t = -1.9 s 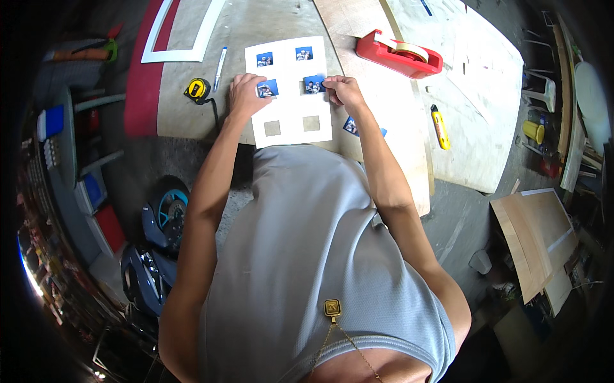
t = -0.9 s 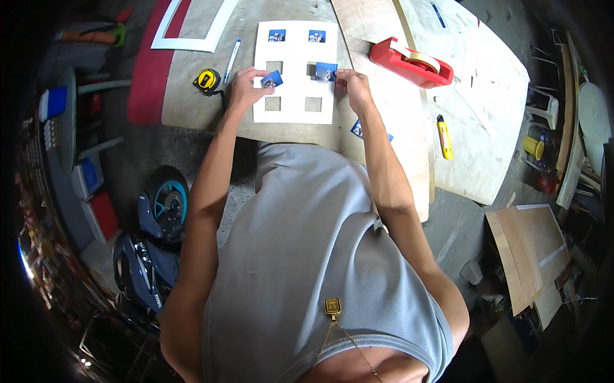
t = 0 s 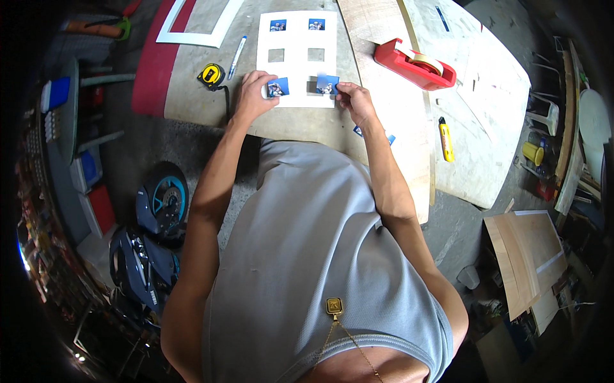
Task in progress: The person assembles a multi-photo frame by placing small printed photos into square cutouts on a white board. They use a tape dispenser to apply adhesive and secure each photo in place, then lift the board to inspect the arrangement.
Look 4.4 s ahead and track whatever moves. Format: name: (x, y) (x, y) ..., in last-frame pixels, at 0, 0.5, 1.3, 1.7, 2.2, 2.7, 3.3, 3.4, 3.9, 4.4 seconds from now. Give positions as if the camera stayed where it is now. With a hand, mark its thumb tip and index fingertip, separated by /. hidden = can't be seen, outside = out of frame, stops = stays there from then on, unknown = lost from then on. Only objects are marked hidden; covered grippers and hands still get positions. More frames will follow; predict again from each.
small blue photo with white edge: (277, 88) (308, 123) stops
small blue photo: (327, 84) (332, 89) (355, 96) (316, 88) (322, 91) (318, 86) (313, 90) (314, 96) (314, 104) (314, 104)
left hand: (274, 96)/(275, 77) (302, 130)/(307, 113) (306, 106)/(310, 96) (305, 106)/(308, 96) (315, 110)/(317, 98) (310, 105)/(310, 85) (310, 120)/(309, 97) (314, 125)/(314, 102) (294, 107)/(278, 99) (294, 110)/(302, 108)
right hand: (339, 86)/(336, 86) (343, 90)/(341, 91) (363, 99)/(362, 98) (337, 94)/(331, 93) (345, 89)/(339, 94) (333, 101)/(339, 84) (327, 105)/(330, 81) (328, 106)/(329, 84) (330, 117)/(328, 93) (331, 119)/(327, 93)

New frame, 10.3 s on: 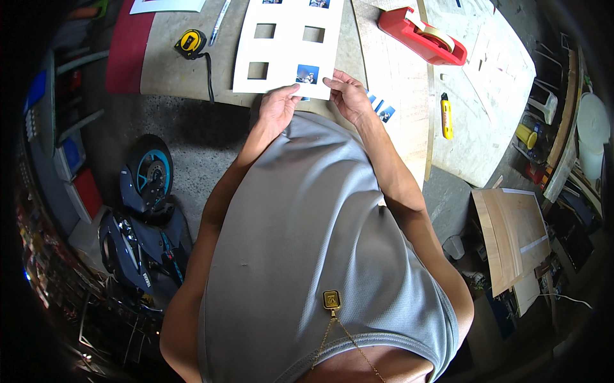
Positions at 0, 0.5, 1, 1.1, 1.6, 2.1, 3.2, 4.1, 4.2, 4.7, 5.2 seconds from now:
white board with square cutouts: (289, 35) (289, 35) (285, 26) (283, 20) (267, 15) (270, 20) (269, 27) (269, 14) (269, 14) (252, 8) outside
small blue photo: (307, 75) (306, 74) (306, 71) (306, 69) (329, 70) (344, 89) (342, 103) (331, 95) (331, 95) (315, 89) (308, 58)
left hand: (295, 84)/(295, 77) (295, 85)/(294, 77) (293, 85)/(285, 66) (291, 85)/(279, 63) (286, 122)/(266, 59) (297, 150)/(275, 75) (298, 149)/(278, 93) (287, 139)/(274, 82) (287, 137)/(275, 82) (285, 97)/(281, 78) (283, 69)/(284, 35)
right hand: (325, 79)/(323, 70) (325, 79)/(324, 70) (327, 79)/(325, 66) (329, 79)/(329, 62) (380, 102)/(382, 52) (399, 134)/(410, 70) (396, 145)/(407, 81) (384, 125)/(389, 74) (383, 124)/(387, 73) (355, 114)/(347, 90) (337, 76)/(329, 60)

